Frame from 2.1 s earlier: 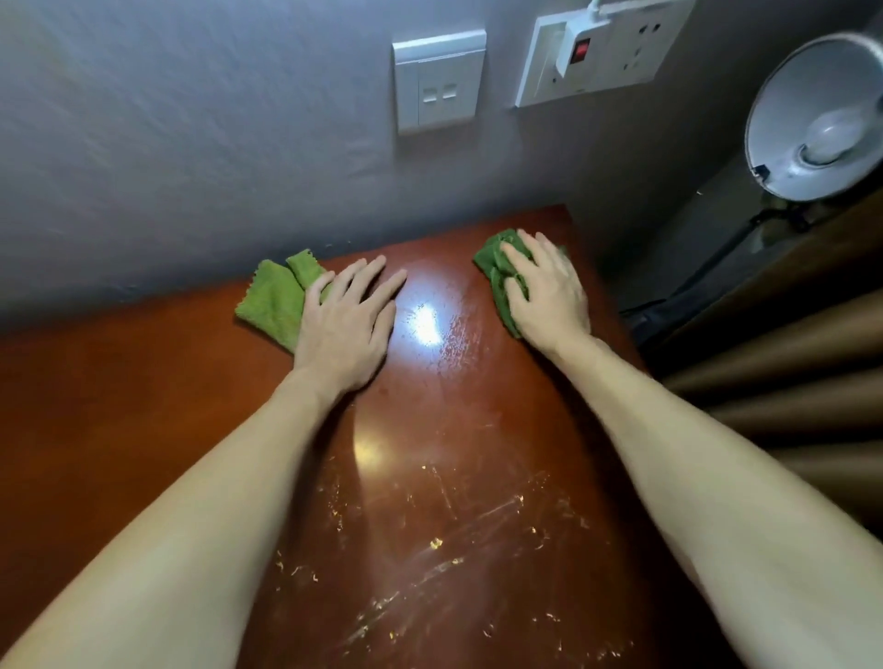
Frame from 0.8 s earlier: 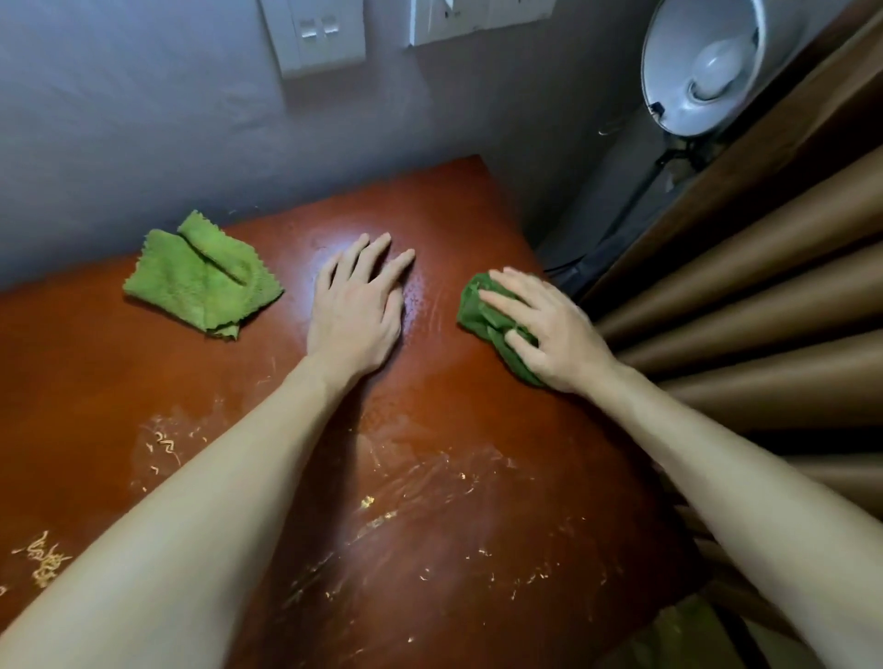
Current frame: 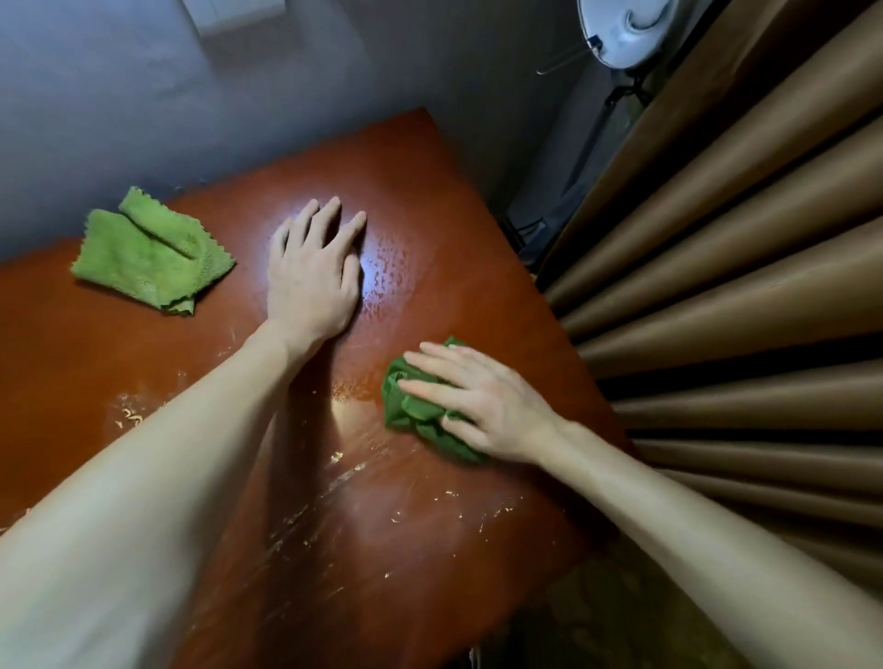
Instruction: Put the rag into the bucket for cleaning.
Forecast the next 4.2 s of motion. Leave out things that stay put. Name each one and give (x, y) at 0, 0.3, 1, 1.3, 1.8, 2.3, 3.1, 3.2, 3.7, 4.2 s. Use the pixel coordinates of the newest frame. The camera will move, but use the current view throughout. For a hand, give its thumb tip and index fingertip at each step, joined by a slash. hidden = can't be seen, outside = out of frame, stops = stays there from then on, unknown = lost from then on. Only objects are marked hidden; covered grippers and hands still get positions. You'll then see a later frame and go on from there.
dark green rag: (425, 401) (483, 324) (518, 356) (556, 423) (578, 438) (499, 479) (415, 518) (505, 479) (384, 535) (341, 429)
left hand: (346, 252)/(353, 213) (430, 283)/(444, 239) (468, 295)/(477, 257) (470, 294)/(477, 255) (474, 298)/(480, 258) (550, 357)/(567, 329) (562, 374)/(574, 329) (558, 372)/(571, 329) (538, 359)/(561, 317) (385, 293)/(363, 232)
right hand: (443, 415)/(405, 375) (490, 335)/(476, 293) (529, 366)/(515, 321) (566, 437)/(552, 386) (590, 447)/(576, 397) (498, 494)/(512, 443) (424, 524)/(427, 463) (524, 483)/(527, 435) (393, 514)/(393, 456) (344, 444)/(348, 389)

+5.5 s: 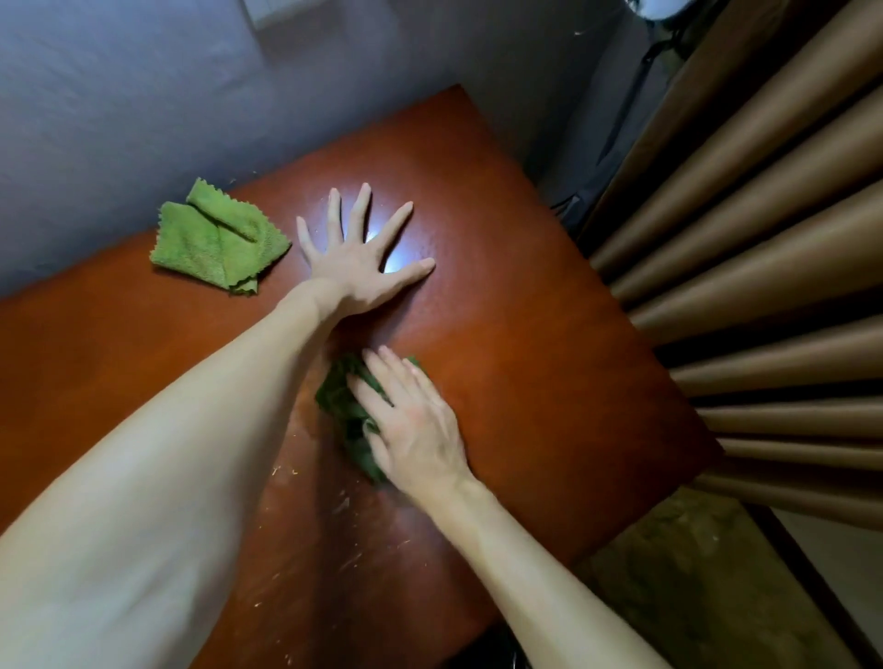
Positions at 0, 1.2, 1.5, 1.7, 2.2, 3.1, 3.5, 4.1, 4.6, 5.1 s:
dark green rag: (353, 408) (412, 514) (365, 527) (408, 538) (307, 542) (221, 664) outside (177, 664) (205, 585) (211, 615)
left hand: (431, 263)/(406, 208) (56, 442)/(72, 405) (22, 509)/(42, 471) (27, 505)/(43, 473) (31, 502)/(32, 474) (52, 567)/(56, 575) (54, 564)/(60, 574) (59, 559)/(64, 569) stops
right hand: (376, 420)/(360, 370) (411, 538)/(428, 489) (376, 555)/(382, 495) (402, 567)/(433, 522) (304, 571)/(329, 515) (252, 618)/(189, 631) outside (204, 652)/(167, 642) (219, 574)/(193, 553) (230, 593)/(190, 581)

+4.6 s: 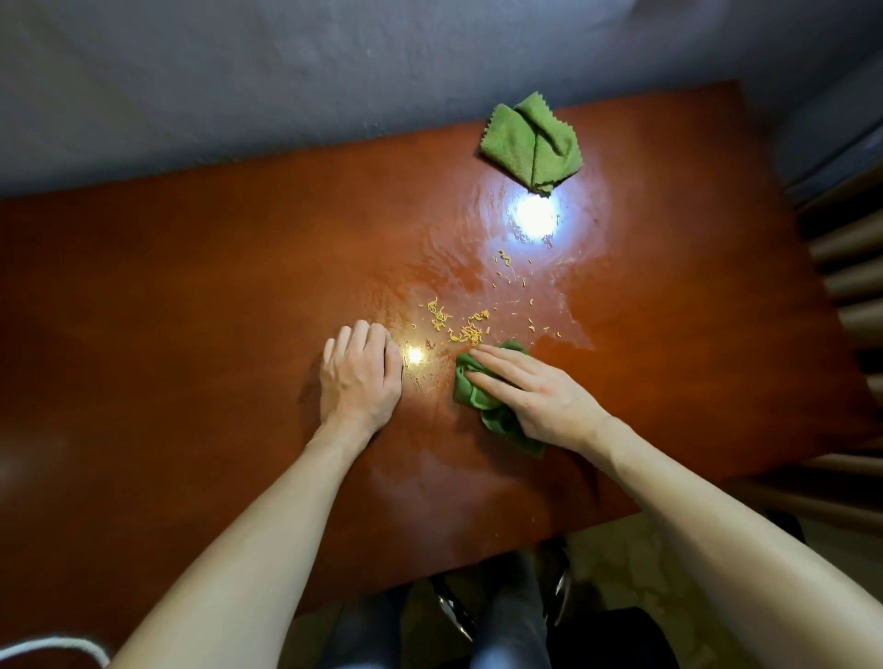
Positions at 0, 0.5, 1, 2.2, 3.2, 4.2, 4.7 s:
dark green rag: (491, 395) (487, 418) (592, 268) (564, 280) (541, 236) (484, 210) (511, 280)
left hand: (383, 342)/(380, 353) (384, 341)/(381, 352) (384, 270)/(382, 250) stops
right hand: (516, 386)/(475, 372) (510, 405)/(468, 392) (620, 289)/(609, 239) (582, 299)/(569, 254) (533, 226)/(537, 206) (500, 211)/(467, 191) (534, 281)/(493, 273)

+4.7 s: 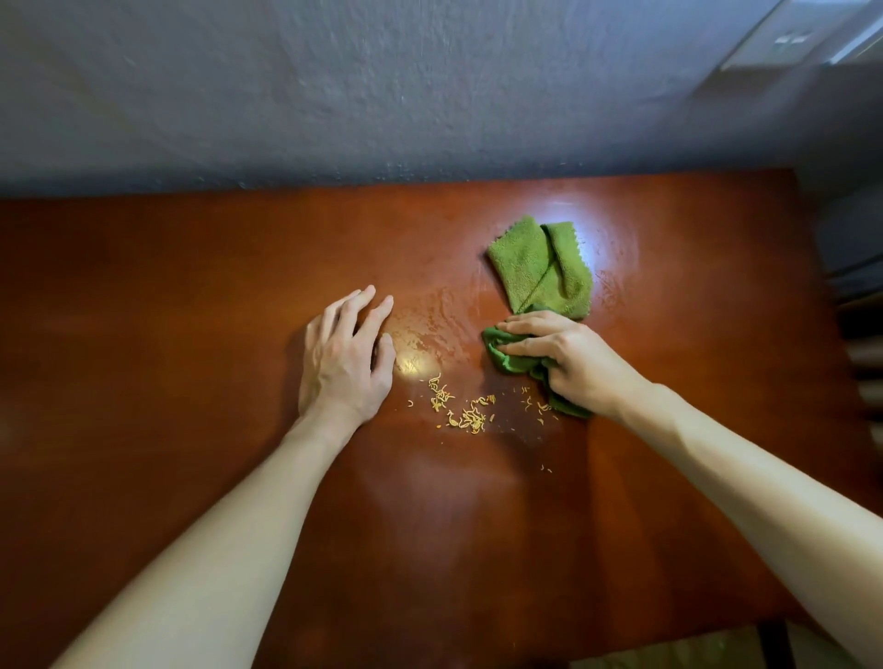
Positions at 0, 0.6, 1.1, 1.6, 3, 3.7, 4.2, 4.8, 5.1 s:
dark green rag: (524, 360) (526, 349) (541, 375) (379, 397) (626, 401) (535, 416) (555, 394) (562, 419) (568, 376)
light green cloth with zigzag edges: (541, 266) (450, 220) (315, 249) (282, 308) (333, 363) stops
yellow noodle crumbs: (465, 412) (465, 412) (465, 412) (469, 412) (549, 439) stops
left hand: (382, 335)/(384, 302) (468, 261)/(464, 253) (349, 296)/(340, 282) (319, 336)/(314, 315) (431, 390)/(428, 349) (431, 389)/(429, 346) (431, 390)/(429, 348) (444, 381)/(436, 354) (598, 332)/(578, 330)
right hand: (549, 365)/(506, 349) (556, 363)/(507, 345) (563, 379)/(522, 361) (378, 431)/(362, 381) (646, 427)/(632, 367) (524, 443)/(567, 393) (581, 393)/(545, 351) (566, 386)/(526, 379) (578, 314)/(569, 324)

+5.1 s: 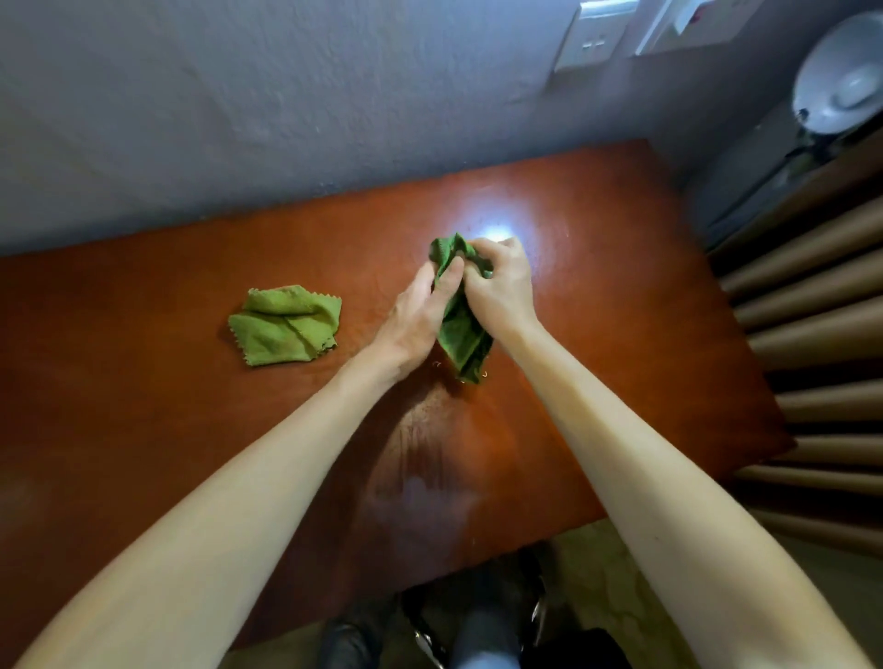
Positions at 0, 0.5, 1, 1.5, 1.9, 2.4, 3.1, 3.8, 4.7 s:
dark green rag: (461, 306) (464, 263) (475, 274) (477, 289) (459, 281) (471, 305) (495, 337) (496, 349) (473, 368)
left hand: (464, 264)/(465, 273) (426, 239)/(431, 243) (414, 293)/(433, 273) (365, 332)/(393, 313) (356, 271)/(382, 258) (398, 365)/(407, 340) (444, 373)/(454, 349) (446, 359)/(446, 347) (392, 355)/(415, 359)
right hand: (462, 261)/(453, 267) (521, 193)/(504, 204) (530, 232)/(531, 244) (534, 305)/(544, 313) (496, 303)/(508, 316) (526, 302)/(539, 320) (475, 384)/(468, 344) (473, 397)/(462, 367) (444, 407)/(438, 377)

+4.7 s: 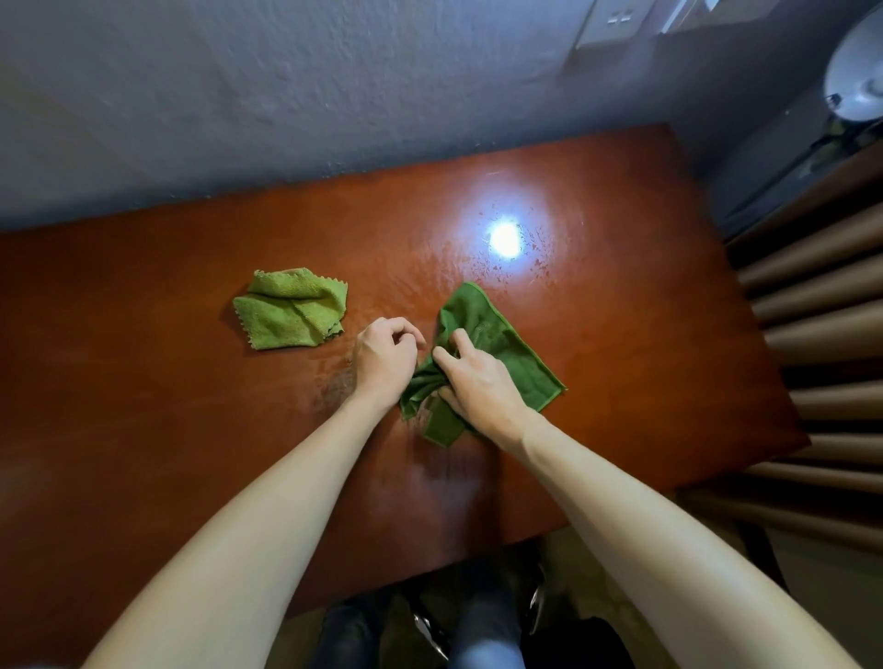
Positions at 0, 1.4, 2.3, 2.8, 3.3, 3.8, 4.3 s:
dark green rag: (483, 356) (421, 279) outside outside (18, 525) (4, 523) (12, 521)
left hand: (400, 341)/(424, 345) (421, 279)/(419, 263) outside outside outside/(15, 527) outside outside
right hand: (452, 395)/(447, 364) (438, 291)/(431, 259) outside outside (9, 525)/(16, 510) (22, 503)/(22, 499) (21, 515)/(23, 488)

